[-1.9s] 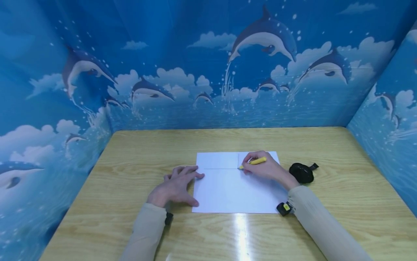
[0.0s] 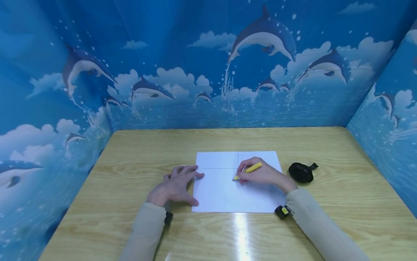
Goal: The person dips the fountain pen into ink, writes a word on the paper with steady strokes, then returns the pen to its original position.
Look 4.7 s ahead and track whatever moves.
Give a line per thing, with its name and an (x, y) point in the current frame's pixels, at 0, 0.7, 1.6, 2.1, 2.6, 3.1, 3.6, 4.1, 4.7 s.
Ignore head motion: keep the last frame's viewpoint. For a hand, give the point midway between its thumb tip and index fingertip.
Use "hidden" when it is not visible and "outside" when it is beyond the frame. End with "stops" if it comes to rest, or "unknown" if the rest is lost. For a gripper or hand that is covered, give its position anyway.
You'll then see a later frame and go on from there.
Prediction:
yellow fountain pen: (248, 171) (244, 176) (242, 178) (240, 181) (236, 185) (233, 189) (230, 190) (226, 193) (246, 173)
right hand: (237, 176) (234, 182) (232, 184) (229, 188) (225, 193) (221, 197) (219, 199) (216, 201) (232, 177)

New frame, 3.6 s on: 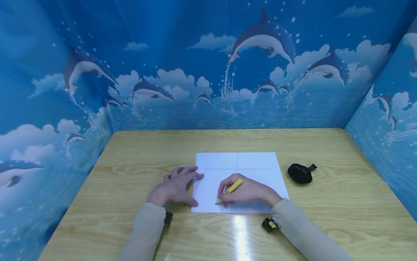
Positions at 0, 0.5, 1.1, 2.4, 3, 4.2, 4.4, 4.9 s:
yellow fountain pen: (230, 191) (226, 194) (245, 174) (252, 167) (253, 167) (258, 172) (258, 173) (260, 176)
right hand: (219, 199) (215, 202) (232, 178) (242, 169) (242, 169) (246, 175) (247, 176) (248, 179)

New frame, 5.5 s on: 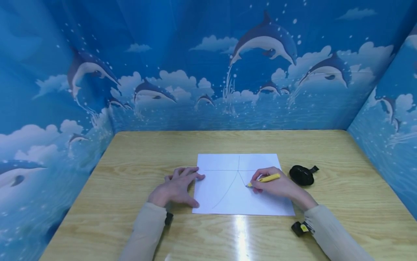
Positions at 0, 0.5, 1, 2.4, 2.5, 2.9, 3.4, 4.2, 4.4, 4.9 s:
yellow fountain pen: (264, 181) (266, 183) (269, 186) (276, 192) (277, 192) (279, 192) (281, 192) (284, 187) (285, 184) (288, 180)
right hand: (251, 184) (254, 188) (257, 191) (264, 199) (265, 199) (267, 201) (269, 202) (269, 192) (271, 187) (272, 180)

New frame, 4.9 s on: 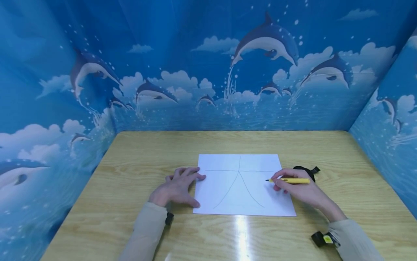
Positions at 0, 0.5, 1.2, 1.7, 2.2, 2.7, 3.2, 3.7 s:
yellow fountain pen: (289, 181) (286, 172) (283, 176) (293, 178) (311, 176) (322, 180) (321, 182) hidden
right hand: (273, 181) (274, 170) (279, 170) (290, 171) (309, 170) (318, 174) (317, 177) unknown

